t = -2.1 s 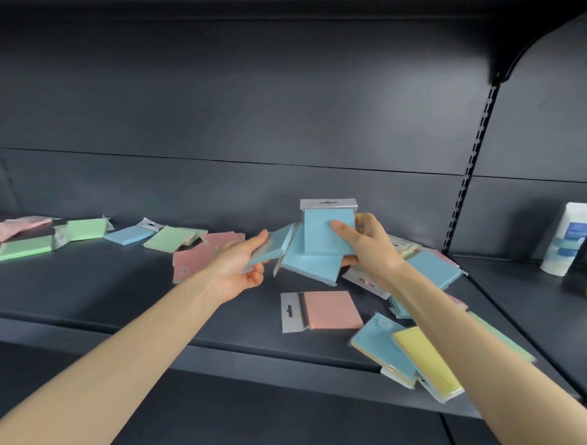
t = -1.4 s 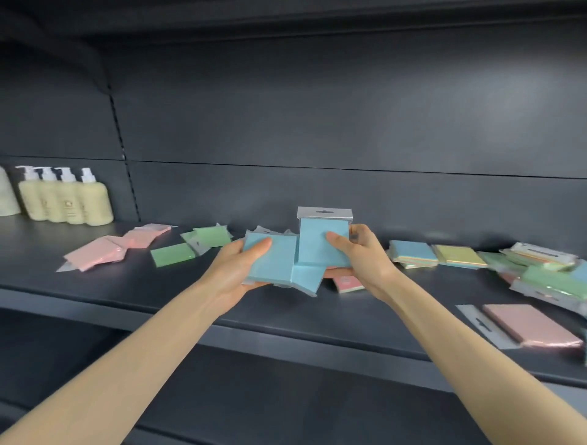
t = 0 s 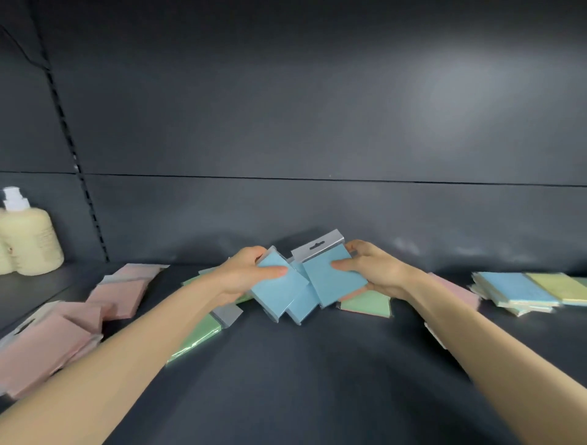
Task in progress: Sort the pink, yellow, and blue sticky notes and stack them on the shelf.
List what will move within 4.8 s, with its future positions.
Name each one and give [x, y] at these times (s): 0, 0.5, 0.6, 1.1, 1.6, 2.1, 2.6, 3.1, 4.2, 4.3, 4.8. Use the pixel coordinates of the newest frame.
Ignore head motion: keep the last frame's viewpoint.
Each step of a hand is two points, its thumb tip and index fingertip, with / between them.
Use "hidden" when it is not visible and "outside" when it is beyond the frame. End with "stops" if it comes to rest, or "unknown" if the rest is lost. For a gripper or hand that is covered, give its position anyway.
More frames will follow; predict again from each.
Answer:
blue sticky note pack with hang tab: [278, 285] [272, 287] [281, 308] [257, 352] stops
bunch of blue sticky note packs: [330, 273] [331, 278] [336, 274] [306, 302] [294, 326] stops
left hand: [287, 269]/[280, 267] [287, 277]/[271, 273] [296, 293]/[292, 274] [273, 297]/[271, 271] [272, 334]/[279, 301] [415, 308]/[412, 268] outside outside outside outside outside
right hand: [330, 264]/[331, 257] [330, 268]/[334, 258] [334, 263]/[339, 252] [300, 291]/[309, 271] [294, 315]/[300, 295] [474, 309]/[469, 274] outside outside outside outside outside

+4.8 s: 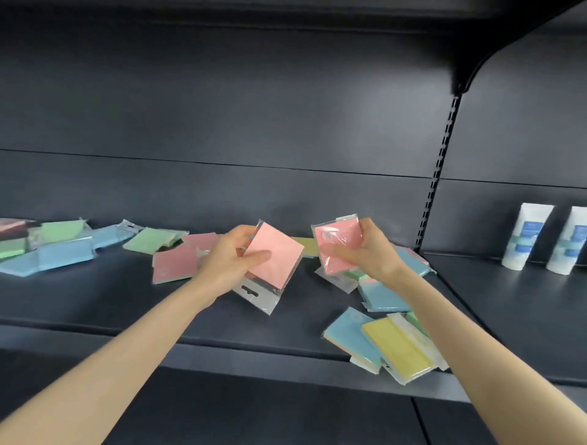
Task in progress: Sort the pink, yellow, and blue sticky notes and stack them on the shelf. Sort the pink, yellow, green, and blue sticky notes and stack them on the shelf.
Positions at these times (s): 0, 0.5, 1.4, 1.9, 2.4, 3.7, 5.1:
pale pink sticky note pack with hang tab: [271, 261] [148, 254] [89, 264] outside outside outside hidden
pink sticky note pack: [338, 244] [219, 246] [166, 273] stops
left hand: [268, 253]/[266, 232] [132, 245]/[132, 224] [66, 244]/[67, 229] outside outside outside [254, 244]/[274, 219]
right hand: [322, 245]/[343, 230] [204, 241]/[226, 230] [84, 233]/[96, 218] outside outside [12, 197]/[34, 182] [304, 269]/[325, 245]

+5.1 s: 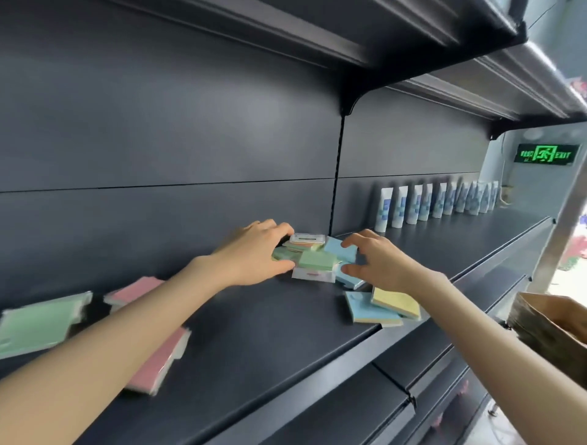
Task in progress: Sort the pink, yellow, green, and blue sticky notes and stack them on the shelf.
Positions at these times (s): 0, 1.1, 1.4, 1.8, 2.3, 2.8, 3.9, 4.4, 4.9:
pink sticky note pack: hidden [309, 243] [310, 240] [308, 234] [294, 222] [291, 242] [255, 274] [229, 263] [224, 255]
yellow sticky note pack with white label: [307, 239] [306, 238] [304, 228] [315, 217] [312, 208] [298, 223] [303, 249] [278, 250] [269, 252]
left hand: [298, 257]/[297, 230] [313, 233]/[295, 239] [311, 229]/[302, 231] [306, 234]/[296, 225] [290, 205]/[287, 207] [301, 224]/[285, 221] [261, 259]/[253, 251] [229, 252]/[221, 238] [228, 243]/[226, 234]
right hand: [340, 264]/[340, 241] [317, 235]/[313, 229] [317, 233]/[312, 223] [325, 221]/[324, 211] [322, 212]/[319, 201] [310, 218]/[304, 221] [307, 249]/[314, 228] [278, 245]/[274, 229] [269, 248]/[263, 236]

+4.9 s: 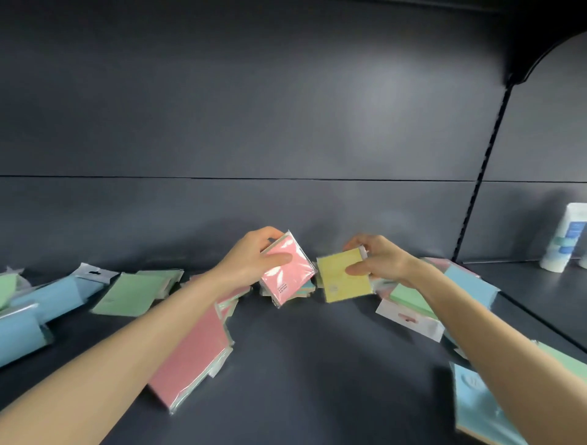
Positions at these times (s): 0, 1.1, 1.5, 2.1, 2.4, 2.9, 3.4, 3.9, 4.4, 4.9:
pink sticky note pack: [286, 268] [194, 339] [187, 344] stops
yellow sticky note pack with white label: [345, 274] [342, 291] stops
yellow sticky note pack: [536, 412] [536, 412] [536, 412] [536, 412] [536, 412] [550, 418] [530, 392] [503, 346] [426, 327] [136, 330]
green sticky note pack with hang tab: [564, 362] [564, 362] [564, 362] [564, 362] [564, 362] [556, 370] [545, 351] [546, 327] [499, 302] [269, 302]
left hand: [290, 256]/[291, 244] [173, 332]/[174, 294] [173, 324]/[177, 312] [336, 304]/[340, 271] [472, 352]/[454, 313] outside/[496, 366] [576, 415]/[518, 366] [519, 338]/[496, 301] [429, 310]/[412, 295] [124, 320]/[99, 309]
right hand: [347, 269]/[343, 251] [213, 313]/[215, 308] [216, 312]/[220, 299] [403, 302]/[403, 278] [519, 341]/[509, 313] [580, 388]/[544, 349] [564, 388]/[546, 311] [548, 342]/[548, 274] [496, 303]/[505, 263] [288, 292]/[294, 246]

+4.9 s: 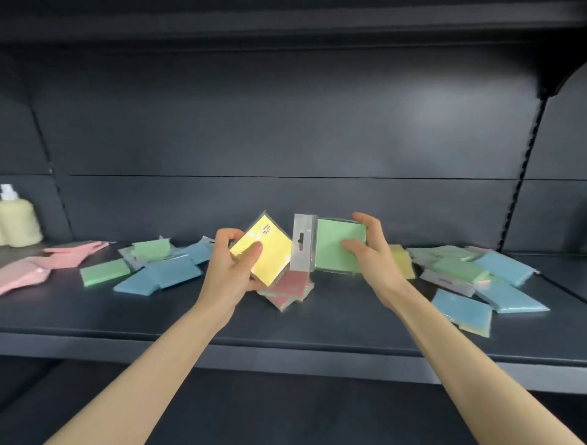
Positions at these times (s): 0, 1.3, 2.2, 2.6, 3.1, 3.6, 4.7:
yellow sticky note pack: [263, 249] [134, 213] [52, 235] [96, 229] [237, 238] [375, 267] [391, 278]
green sticky note pack with hang tab: [334, 245] [201, 212] [115, 264] [110, 268] stops
blue sticky note pack with folded hang tab: [510, 296] [510, 296] [510, 296] [510, 296] [510, 296] [510, 296] [490, 293]
left hand: [259, 242]/[247, 234] [131, 212]/[127, 201] [52, 231]/[47, 216] [94, 223]/[92, 213] [232, 230]/[231, 220] [363, 266]/[362, 248] [473, 311]/[452, 288]
right hand: [346, 239]/[350, 213] [200, 205]/[204, 190] [103, 256]/[114, 243] [118, 231]/[131, 219] [252, 242]/[256, 226] [392, 266]/[391, 252] [491, 294]/[487, 274]

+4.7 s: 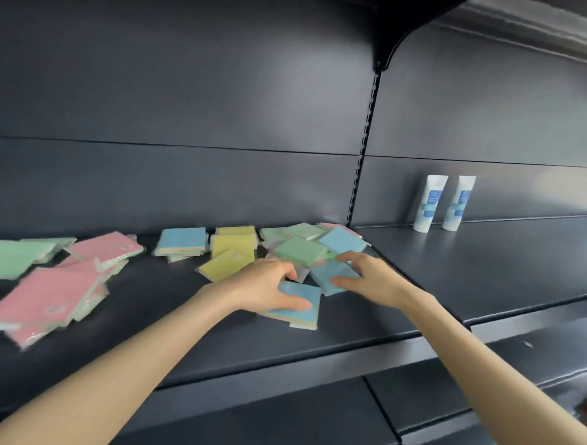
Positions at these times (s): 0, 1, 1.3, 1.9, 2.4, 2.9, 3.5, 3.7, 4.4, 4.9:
blue-topped multicolor sticky note pack: [295, 303] [304, 286] [301, 284] [286, 275] [188, 277] [82, 264] [173, 257] stops
blue sticky note pack with folded hang tab: [334, 275] [341, 293] [347, 287] [338, 254] [258, 249] [183, 252] [203, 229] [178, 225] outside outside
left hand: [311, 301]/[298, 276] [306, 268]/[286, 270] [294, 266]/[279, 269] [271, 254]/[262, 250] [167, 253]/[168, 248] [71, 251]/[76, 232] [164, 249]/[161, 238] [153, 231]/[152, 224] outside outside
right hand: [333, 277]/[334, 254] [352, 299]/[351, 294] [358, 299]/[355, 273] [348, 256]/[335, 246] [266, 257]/[265, 233] [191, 258]/[198, 229] [211, 233]/[213, 210] [190, 227]/[186, 204] outside outside

